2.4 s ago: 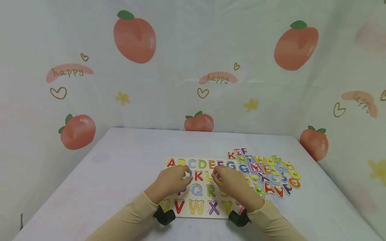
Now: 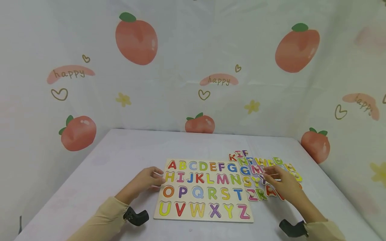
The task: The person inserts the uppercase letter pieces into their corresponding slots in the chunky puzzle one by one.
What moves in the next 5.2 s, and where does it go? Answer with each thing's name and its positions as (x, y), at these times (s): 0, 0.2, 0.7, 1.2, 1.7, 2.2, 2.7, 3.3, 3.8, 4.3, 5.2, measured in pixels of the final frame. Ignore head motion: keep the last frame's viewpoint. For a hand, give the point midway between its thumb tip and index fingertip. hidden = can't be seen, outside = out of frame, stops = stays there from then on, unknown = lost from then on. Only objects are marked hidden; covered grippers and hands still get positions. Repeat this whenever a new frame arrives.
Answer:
red letter A piece: (270, 191) (270, 191) (270, 191) (270, 191) (270, 191) (270, 190) (268, 184) (243, 167) (212, 155) (189, 156) (172, 164)
right hand: (263, 174) (265, 178) (268, 184) (267, 189) (268, 192) (269, 192) (267, 186) (241, 168) (212, 156) (187, 157) (170, 164)

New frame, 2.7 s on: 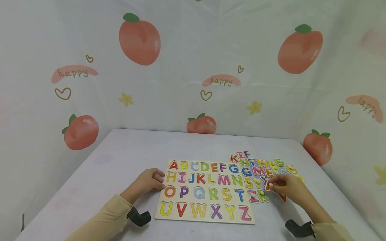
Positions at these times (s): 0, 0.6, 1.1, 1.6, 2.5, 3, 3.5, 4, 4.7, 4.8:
red letter A piece: (270, 185) (244, 168) (213, 155) (191, 156) (174, 164) stops
right hand: (269, 188) (243, 169) (213, 156) (189, 157) (171, 164) (170, 166) (170, 166) (173, 161) (221, 155) (225, 156)

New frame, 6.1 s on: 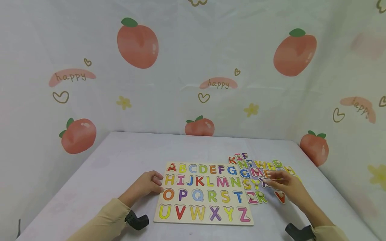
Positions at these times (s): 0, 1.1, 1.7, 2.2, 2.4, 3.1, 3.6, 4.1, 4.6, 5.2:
yellow letter B piece: (270, 165) (270, 165) (270, 165) (271, 166) (270, 166) (266, 156) (231, 150) (196, 158) (183, 166) (182, 168)
right hand: (267, 179) (276, 162) (273, 165) (271, 168) (272, 168) (265, 157) (231, 151) (195, 158) (182, 166) (179, 169)

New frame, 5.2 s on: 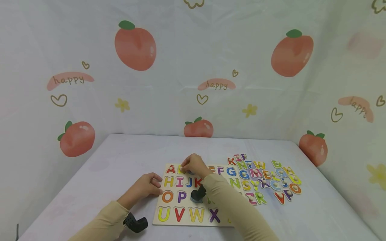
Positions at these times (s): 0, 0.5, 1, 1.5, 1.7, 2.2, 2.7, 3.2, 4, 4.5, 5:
light blue letter C piece: (275, 184) (275, 184) (275, 184) (275, 184) (275, 184) (275, 184) (275, 184) (275, 184) (272, 177) (243, 157) (208, 156)
right hand: (178, 170) (179, 171) (185, 163) (218, 154) (233, 153) (266, 162) (275, 178) (275, 185) (271, 178) (242, 158) (207, 157)

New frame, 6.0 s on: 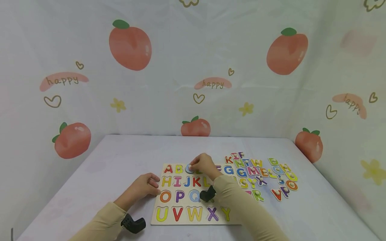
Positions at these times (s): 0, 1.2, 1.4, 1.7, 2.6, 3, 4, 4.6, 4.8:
right hand: (187, 169) (187, 170) (188, 168) (200, 158) (254, 157) (269, 165) (277, 154) (276, 160) (275, 161)

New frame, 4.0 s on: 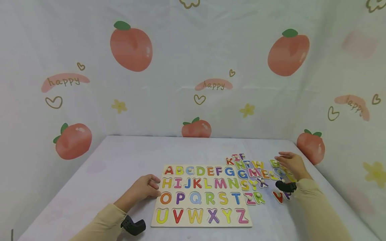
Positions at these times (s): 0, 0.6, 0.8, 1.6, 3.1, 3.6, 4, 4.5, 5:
green letter D piece: (274, 163) (275, 164) (274, 163) (271, 161) (203, 166) (200, 171) stops
right hand: (278, 156) (277, 161) (276, 163) (273, 161) (202, 167) (199, 171) (198, 172) (198, 171) (208, 162)

